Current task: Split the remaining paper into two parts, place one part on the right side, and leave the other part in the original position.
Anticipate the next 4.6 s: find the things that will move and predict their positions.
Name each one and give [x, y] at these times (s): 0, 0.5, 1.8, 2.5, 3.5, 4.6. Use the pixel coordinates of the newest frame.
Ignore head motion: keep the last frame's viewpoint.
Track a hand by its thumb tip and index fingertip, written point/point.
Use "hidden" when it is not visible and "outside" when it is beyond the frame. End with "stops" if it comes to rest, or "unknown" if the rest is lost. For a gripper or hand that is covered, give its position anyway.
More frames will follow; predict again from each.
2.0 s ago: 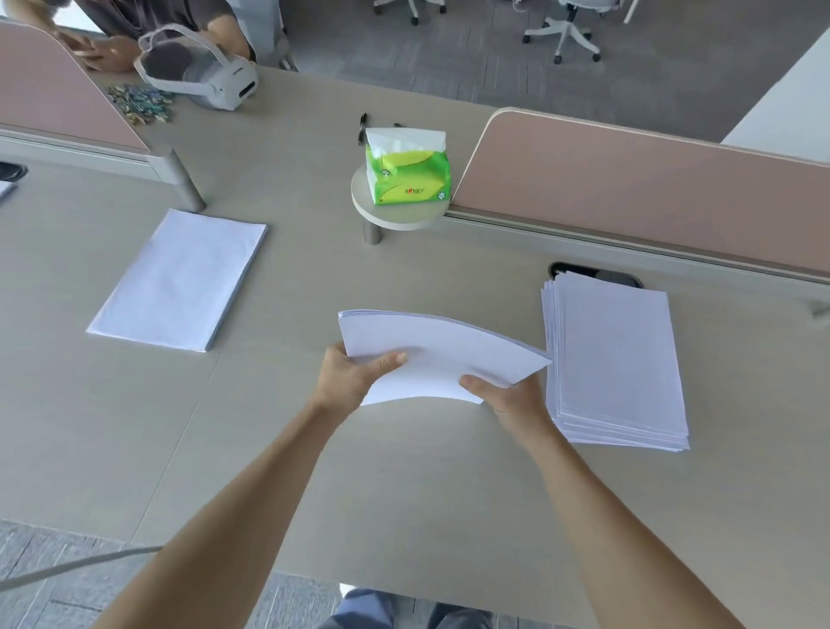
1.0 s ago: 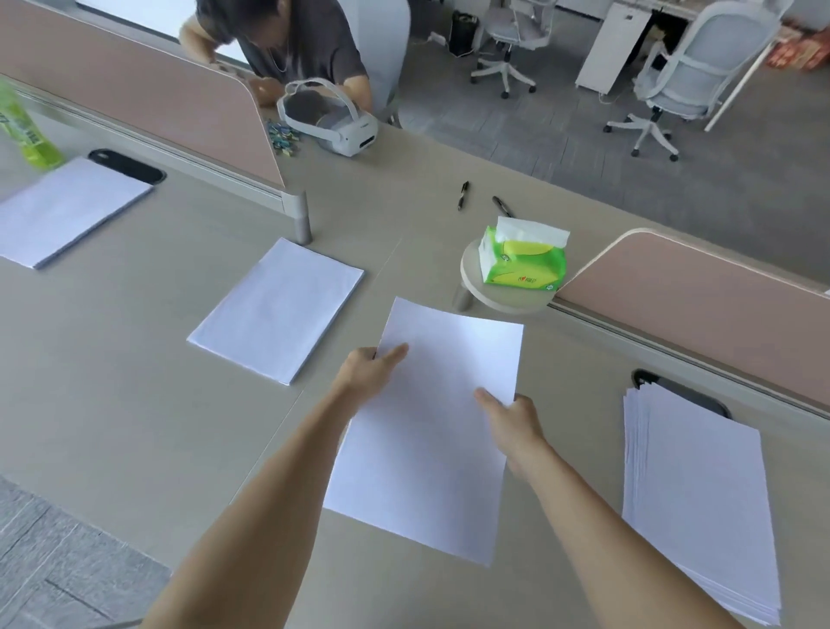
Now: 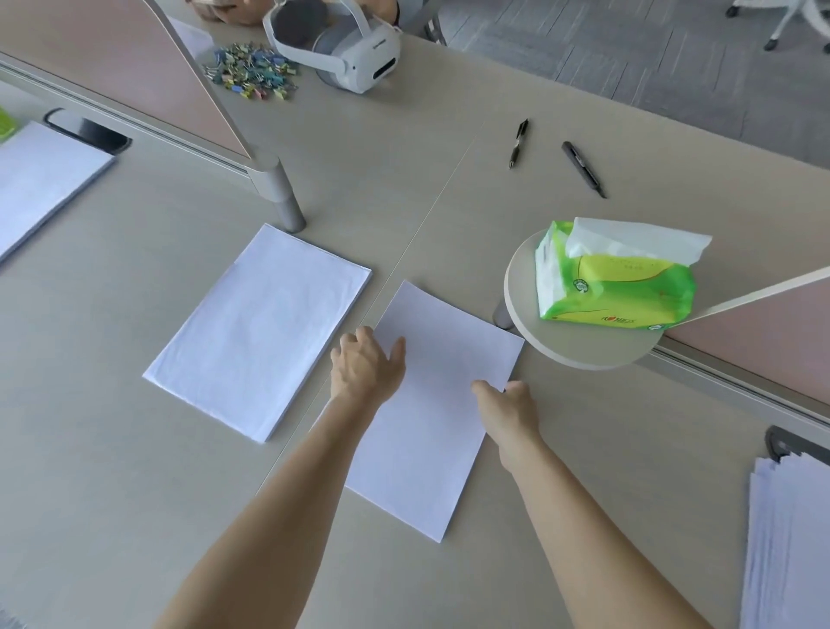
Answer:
white paper stack: [421, 409] [418, 405] [407, 397] stops
white paper stack: [794, 547] [794, 547] [794, 547] [718, 552] [638, 567] [575, 600]
left hand: [400, 339]/[369, 337] [388, 349]/[354, 355] [608, 571]/[565, 589] outside [688, 628]/[609, 604] [565, 593]/[503, 579]
right hand: [480, 386]/[490, 396] [475, 402]/[478, 417] outside outside outside outside/[680, 606]

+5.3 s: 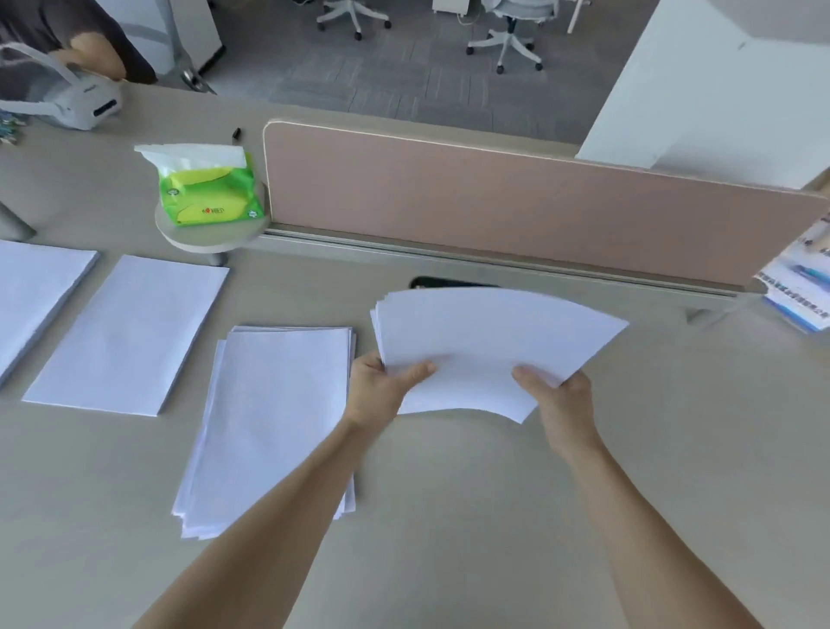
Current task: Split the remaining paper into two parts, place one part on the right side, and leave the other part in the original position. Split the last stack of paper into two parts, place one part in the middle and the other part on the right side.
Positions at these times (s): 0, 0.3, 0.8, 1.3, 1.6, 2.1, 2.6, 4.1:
white paper stack: [482, 348] [498, 379] [495, 380] [492, 362] [465, 378] [456, 383] [456, 385] [460, 379]
left hand: [434, 367]/[434, 357] [459, 380]/[450, 361] [461, 380]/[458, 369] [461, 337]/[451, 344] [433, 324]/[426, 341] [431, 332]/[395, 336] [426, 336]/[402, 345] [225, 431]/[218, 443]
right hand: [512, 371]/[518, 359] [522, 390]/[529, 375] [519, 397]/[527, 379] [514, 358]/[517, 354] [525, 343]/[518, 363] [494, 348]/[513, 364] [494, 347]/[514, 364] [341, 427]/[340, 426]

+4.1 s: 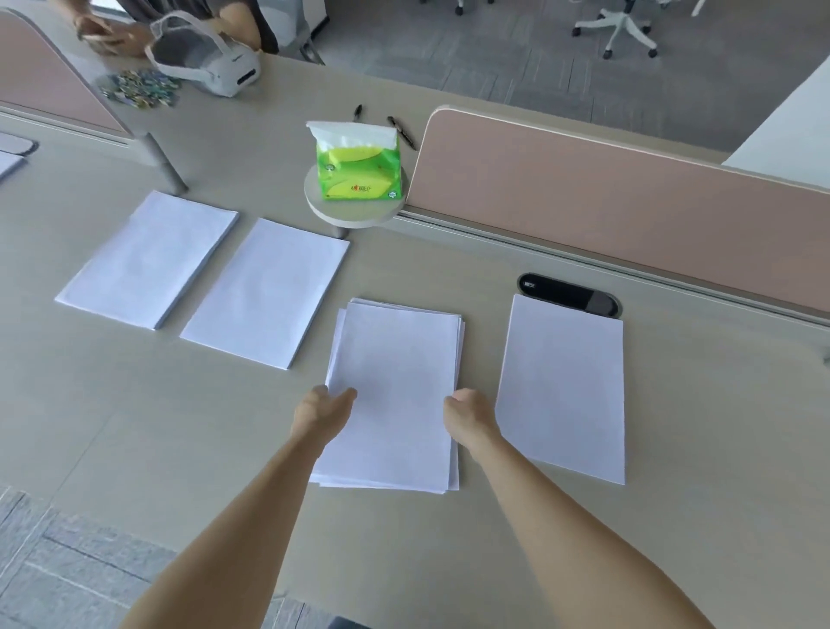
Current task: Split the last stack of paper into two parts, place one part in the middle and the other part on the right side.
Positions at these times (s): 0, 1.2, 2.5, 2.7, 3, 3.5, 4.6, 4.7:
white paper stack: [393, 396] [345, 344] stops
white paper stack: hidden [404, 343] outside outside outside outside outside outside
left hand: [348, 393]/[337, 402] [368, 326]/[370, 336] outside/[696, 618] outside outside outside/[715, 605] outside outside
right hand: [456, 409]/[459, 409] [466, 352]/[457, 340] outside outside outside outside outside outside

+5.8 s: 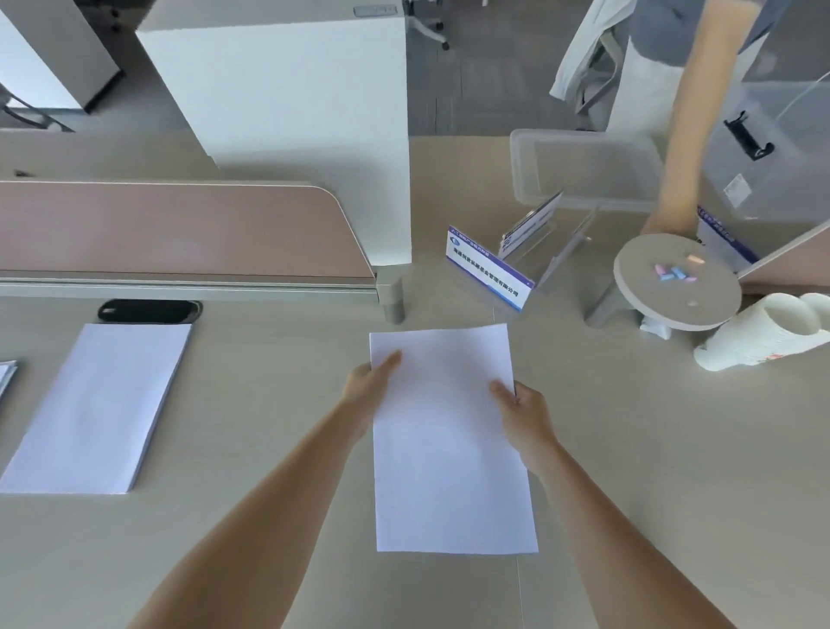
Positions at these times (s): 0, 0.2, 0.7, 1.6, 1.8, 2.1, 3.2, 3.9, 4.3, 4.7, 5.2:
white paper stack: [449, 438] [443, 430] [426, 418] [429, 411] stops
left hand: [401, 354]/[403, 369] [408, 350]/[408, 360] [397, 338]/[380, 351] [374, 408]/[372, 434] [377, 416]/[374, 438] [302, 431]/[300, 445] outside outside outside outside outside
right hand: [494, 380]/[491, 404] [486, 372]/[493, 392] [457, 369]/[480, 380] [492, 441]/[506, 437] [487, 445]/[499, 444] [402, 426]/[411, 430] outside outside outside outside outside

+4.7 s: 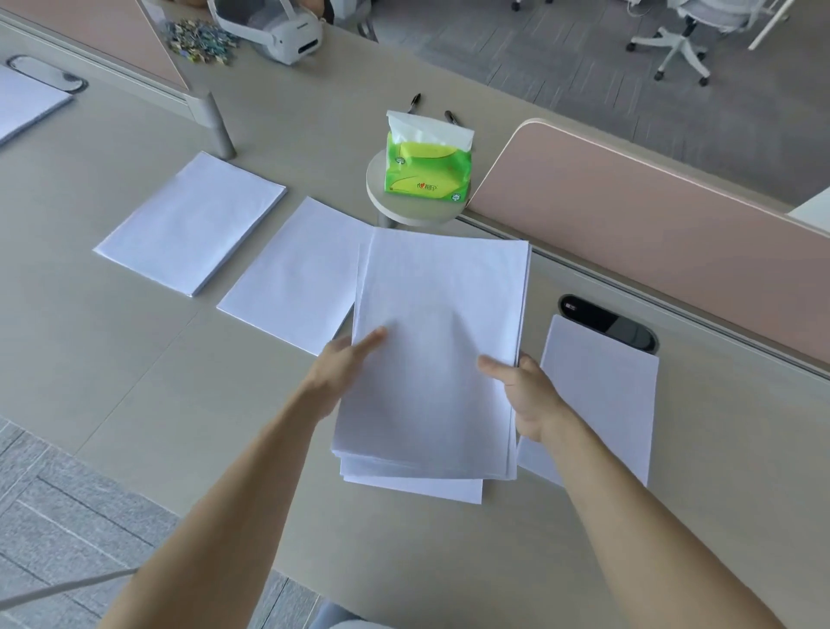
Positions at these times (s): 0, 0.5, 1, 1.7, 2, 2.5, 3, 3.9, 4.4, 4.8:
white paper stack: [437, 353] [622, 390] outside outside outside outside outside outside outside outside
left hand: [387, 330]/[389, 338] [548, 411]/[546, 405] outside/[683, 590] outside outside outside outside outside outside outside
right hand: [477, 359]/[473, 350] [643, 429]/[649, 415] outside outside outside outside outside outside outside outside

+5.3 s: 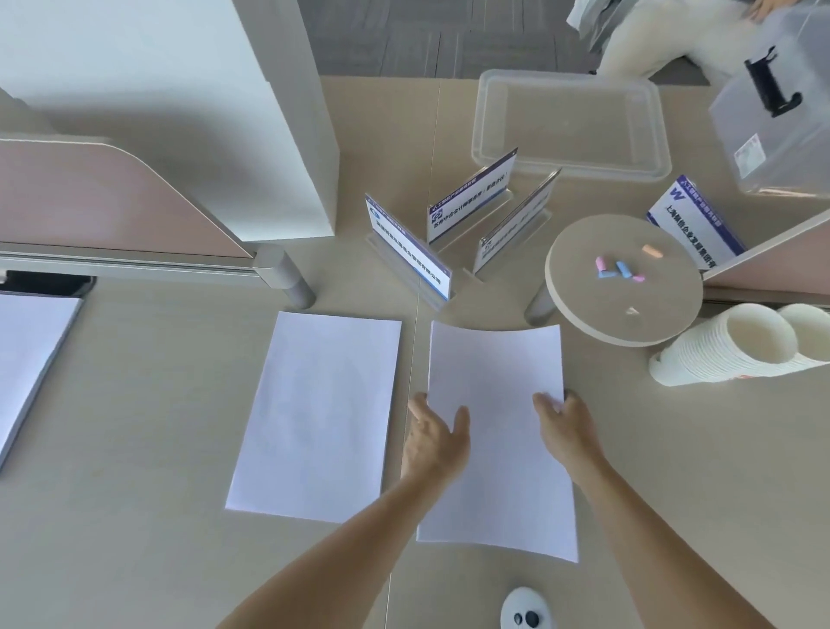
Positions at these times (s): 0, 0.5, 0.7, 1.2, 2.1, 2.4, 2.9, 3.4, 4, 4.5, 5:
white paper stack: [498, 438] [494, 435] [495, 433] [477, 415] [477, 415] [477, 415] hidden hidden hidden hidden hidden
left hand: [459, 406]/[424, 397] [446, 411]/[421, 400] [446, 411]/[431, 415] [411, 405]/[414, 431] outside outside outside outside outside outside outside
right hand: [540, 395]/[543, 406] [531, 399]/[562, 391] [543, 408]/[558, 416] [558, 422]/[567, 438] outside outside outside outside outside outside outside

